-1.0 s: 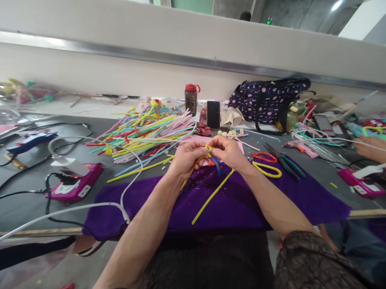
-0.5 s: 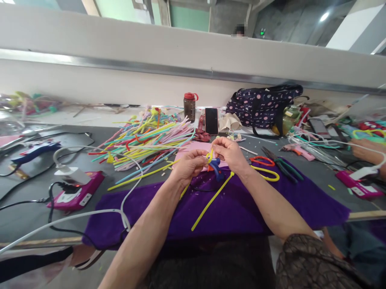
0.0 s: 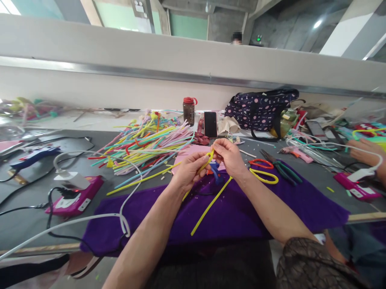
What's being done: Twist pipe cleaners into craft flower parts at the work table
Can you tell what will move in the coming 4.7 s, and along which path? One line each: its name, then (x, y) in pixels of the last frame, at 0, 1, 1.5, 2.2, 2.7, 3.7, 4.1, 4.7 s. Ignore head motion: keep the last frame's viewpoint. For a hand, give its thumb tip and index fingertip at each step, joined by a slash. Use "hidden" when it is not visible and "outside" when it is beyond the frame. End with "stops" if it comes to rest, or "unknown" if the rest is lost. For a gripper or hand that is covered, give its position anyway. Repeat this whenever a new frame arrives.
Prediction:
yellow pipe cleaner: (203, 168) (192, 185) (194, 184) (202, 184) (204, 182) (203, 184) (201, 183) (204, 182)
left hand: (210, 158)/(212, 159) (212, 162)/(213, 163) (212, 163)/(212, 165) (215, 167)/(213, 169) (212, 164)/(210, 167) (210, 162)/(212, 164) (206, 157)/(209, 161) (208, 158)/(208, 167)
right hand: (216, 145)/(216, 146) (211, 152)/(211, 151) (212, 149)/(212, 149) (214, 148)/(214, 148) (214, 148)/(214, 148) (216, 146)/(216, 145) (209, 153)/(206, 152) (209, 153)/(210, 156)

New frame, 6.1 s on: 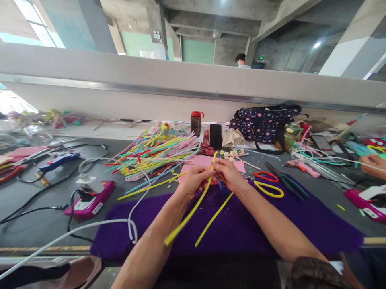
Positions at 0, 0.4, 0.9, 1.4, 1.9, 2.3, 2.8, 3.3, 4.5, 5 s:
yellow pipe cleaner: (201, 197) (208, 188) (196, 196) (191, 201) (189, 203) (194, 195) (190, 199) (190, 202) (193, 195) (193, 196)
left hand: (214, 170)/(215, 176) (217, 173)/(214, 175) (213, 173)/(212, 176) (213, 174)/(212, 177) (213, 170)/(214, 173) (212, 170)/(211, 172) (211, 168)/(211, 172) (213, 169)/(212, 172) (209, 166)/(207, 172) (211, 171)/(210, 176)

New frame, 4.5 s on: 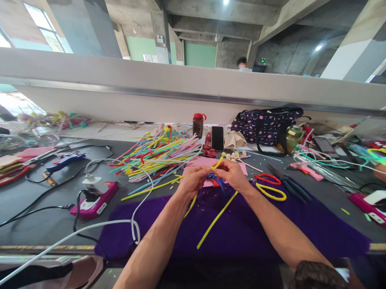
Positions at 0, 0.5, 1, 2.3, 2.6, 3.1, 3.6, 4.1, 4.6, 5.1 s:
left hand: (212, 168)/(210, 174) (213, 173)/(212, 178) (216, 174)/(215, 179) (216, 173)/(216, 178) (217, 172)/(215, 177) (219, 174)/(218, 177) (219, 178)/(218, 180) (217, 178)/(217, 181) (217, 177)/(215, 180) (216, 174)/(214, 178)
right hand: (214, 171)/(212, 168) (216, 174)/(214, 173) (217, 176)/(216, 176) (217, 171)/(218, 174) (218, 167)/(217, 172) (218, 168)/(218, 166) (221, 172)/(217, 171) (225, 178)/(218, 181) (223, 178)/(218, 181) (219, 176)/(215, 177)

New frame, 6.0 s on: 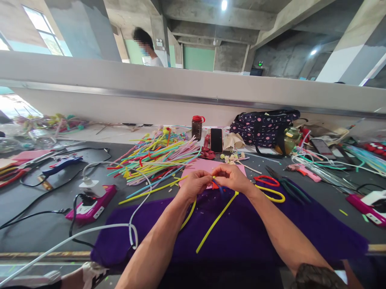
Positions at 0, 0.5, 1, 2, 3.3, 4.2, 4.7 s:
yellow pipe cleaner: (195, 203) (196, 205) (199, 199) (202, 204) (199, 199) stops
left hand: (214, 178)/(211, 180) (212, 185)/(213, 184) (215, 174)/(213, 175) (216, 178)/(215, 182) (215, 172)/(213, 176) (215, 176)/(214, 178) (211, 171)/(211, 172)
right hand: (216, 180)/(212, 178) (213, 181)/(212, 183) (224, 163)/(220, 166) (218, 177)/(215, 179) (216, 168)/(213, 173) (216, 170)/(216, 174) (211, 175)/(210, 177)

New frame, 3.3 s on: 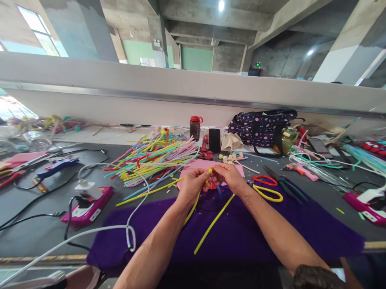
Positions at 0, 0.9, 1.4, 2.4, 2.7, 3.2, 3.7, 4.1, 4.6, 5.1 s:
yellow pipe cleaner: (197, 200) (198, 200) (196, 197) (237, 206) (227, 208) (219, 207) (209, 210) (210, 209) (190, 209) (183, 206)
left hand: (213, 173)/(211, 176) (212, 176)/(212, 179) (208, 172)/(209, 172) (207, 171)/(206, 176) (208, 173)/(207, 178) (205, 169)/(209, 173) (208, 172)/(208, 172) (209, 172)/(209, 173) (210, 176)/(210, 180) (211, 177)/(212, 181)
right hand: (214, 168)/(211, 173) (214, 170)/(213, 175) (208, 176)/(208, 177) (214, 175)/(216, 180) (212, 177)/(211, 179) (211, 175)/(211, 179) (210, 176)/(208, 178) (210, 175)/(208, 176) (213, 178)/(204, 173) (214, 175)/(209, 175)

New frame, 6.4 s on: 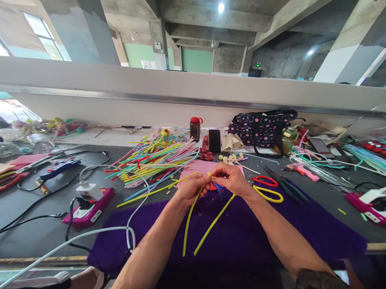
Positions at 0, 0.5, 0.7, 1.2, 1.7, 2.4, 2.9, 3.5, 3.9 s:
left hand: (211, 178)/(210, 183) (214, 184)/(210, 189) (214, 184)/(209, 188) (212, 179)/(209, 183) (212, 175)/(209, 179) (211, 174)/(209, 178) (216, 184)/(215, 189) (214, 179)/(212, 182) (213, 183)/(211, 184)
right hand: (212, 180)/(211, 178) (214, 189)/(211, 183) (215, 188)/(208, 181) (215, 178)/(215, 180) (213, 176)/(212, 177) (213, 173)/(214, 177) (217, 174)/(219, 180) (214, 173)/(217, 180) (214, 178)/(216, 183)

